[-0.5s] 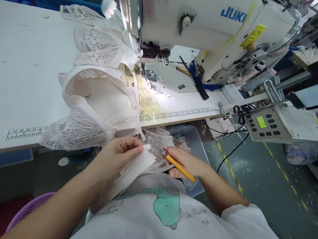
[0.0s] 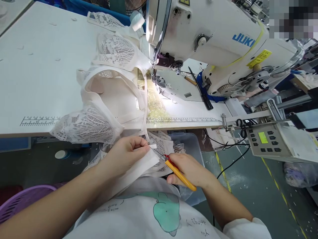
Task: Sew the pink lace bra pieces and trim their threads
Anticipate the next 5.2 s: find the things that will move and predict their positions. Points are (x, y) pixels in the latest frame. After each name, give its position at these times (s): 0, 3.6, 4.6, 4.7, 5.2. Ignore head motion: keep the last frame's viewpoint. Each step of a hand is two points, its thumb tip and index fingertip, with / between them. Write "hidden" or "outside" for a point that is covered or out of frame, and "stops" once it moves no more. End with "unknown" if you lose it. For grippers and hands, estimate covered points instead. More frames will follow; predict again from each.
scissors with orange and red handles: (171, 166) (106, 90) (145, 191) (156, 181) (166, 170)
pink lace bra piece: (133, 171) (153, 152) stops
pink lace bra piece: (104, 108) (61, 121) (111, 177) (116, 183) (118, 183)
left hand: (152, 148)/(146, 154) outside unknown
right hand: (166, 182)/(176, 169) (111, 104)/(113, 98) (147, 205)/(150, 190) (151, 193)/(158, 181) (157, 190)/(162, 172)

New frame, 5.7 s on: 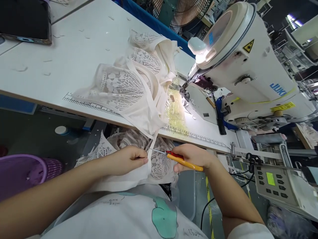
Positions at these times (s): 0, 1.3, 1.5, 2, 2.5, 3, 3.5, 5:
scissors with orange and red handles: (176, 157) (167, 157) (180, 160) (184, 163) (184, 165) (184, 172) (193, 168) (195, 169)
pink lace bra piece: (124, 177) (148, 172) (152, 166) (154, 165) (158, 166) (157, 178) (167, 169) (168, 167)
left hand: (150, 161)/(138, 165) (158, 155)/(161, 137) (155, 149)/(154, 131) (155, 150)/(154, 133) (156, 149)/(161, 134) (172, 164)/(163, 171) (183, 155)/(175, 160) (187, 154)/(178, 159)
right hand: (169, 174)/(181, 161) (159, 168)/(162, 161) (168, 170)/(169, 161) (170, 164)/(173, 167) (172, 161)/(175, 163) (170, 171)/(173, 169) (181, 173)/(179, 169) (182, 167)/(185, 167)

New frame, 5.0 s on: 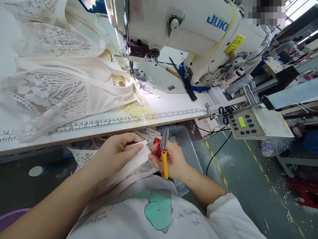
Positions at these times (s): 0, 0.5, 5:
scissors with orange and red handles: (163, 153) (163, 158) (142, 188)
pink lace bra piece: (130, 167) (125, 171) hidden
pink lace bra piece: (62, 96) (62, 96) (98, 202)
left hand: (146, 144)/(142, 153) (144, 148)/(141, 154) (97, 174)/(111, 164)
right hand: (148, 158)/(154, 155) (163, 174)/(161, 164) (127, 203)/(141, 187)

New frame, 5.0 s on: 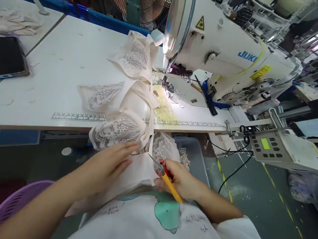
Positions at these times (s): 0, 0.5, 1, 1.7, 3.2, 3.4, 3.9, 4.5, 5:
scissors with orange and red handles: (165, 177) (181, 183) (185, 162) (177, 148) (180, 163) (179, 165) (181, 163) (178, 165) (177, 163)
pink lace bra piece: (130, 178) (141, 173) (138, 169) (136, 171) (151, 165) (151, 165) (151, 163) (166, 166) (155, 166)
left hand: (134, 155)/(140, 152) (158, 158)/(146, 169) (153, 155)/(145, 166) (151, 156)/(142, 167) (149, 155)/(146, 160) (150, 155)/(145, 160) (150, 151)/(145, 144) (164, 162)/(169, 159) (162, 153)/(158, 158)
right hand: (153, 185)/(164, 177) (169, 183)/(175, 181) (182, 178)/(184, 165) (173, 165)/(183, 149) (166, 164)/(172, 163) (166, 165)/(174, 166) (167, 163)/(172, 162) (169, 163)/(174, 165) (167, 165)/(169, 160)

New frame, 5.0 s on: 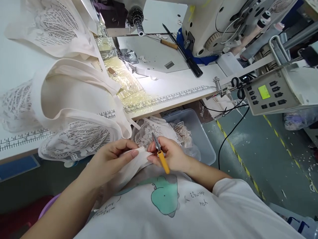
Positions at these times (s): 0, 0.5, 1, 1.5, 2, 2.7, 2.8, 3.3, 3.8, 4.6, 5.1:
scissors with orange and red handles: (160, 154) (154, 144) (146, 122) (153, 138) (178, 139) (180, 121) (188, 119) (162, 144) (158, 151) (160, 144) hidden
pink lace bra piece: (132, 169) (124, 168) (85, 193) (78, 209) (102, 186) (112, 181) (113, 179) (107, 192) (94, 213) (101, 198) (94, 182)
left hand: (137, 151)/(137, 157) (122, 144)/(123, 141) (78, 129)/(81, 127) (91, 144)/(95, 136) (127, 130)/(128, 138) (131, 126)/(132, 131) (130, 129)/(129, 129) (120, 142)/(117, 138) (98, 168)/(109, 171) (106, 156)/(111, 144) (111, 175)/(98, 163)
right hand: (145, 163)/(152, 153) (135, 156)/(146, 146) (105, 140)/(126, 121) (131, 197)/(148, 143) (171, 174)/(186, 138) (163, 138)/(184, 132) (163, 138)/(180, 130) (138, 142)/(153, 142) (129, 151)/(142, 147) (129, 152)/(142, 148) unknown

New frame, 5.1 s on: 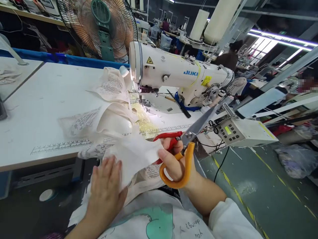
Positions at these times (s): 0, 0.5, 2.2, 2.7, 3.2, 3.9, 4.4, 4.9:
scissors with orange and red handles: (183, 145) (227, 148) (163, 186) (167, 165) (161, 153) (155, 149) (162, 159) (165, 159)
pink lace bra piece: (127, 166) (128, 174) hidden hidden hidden hidden hidden hidden
pink lace bra piece: (104, 127) (104, 127) (121, 189) (123, 184) (122, 186) (128, 173) (137, 168) (140, 169)
left hand: (122, 182)/(122, 163) (103, 202)/(117, 187) (138, 164)/(135, 175) (140, 164)/(130, 173) (137, 165)/(129, 174) (137, 159)/(137, 168) (135, 156)/(131, 149) (139, 158)/(136, 145)
right hand: (163, 151)/(164, 151) (205, 147)/(209, 150) (157, 193)/(160, 188) (164, 181)/(165, 171) (156, 168)/(164, 154) (149, 159)/(156, 156) (149, 162)/(156, 162) (152, 161)/(156, 163)

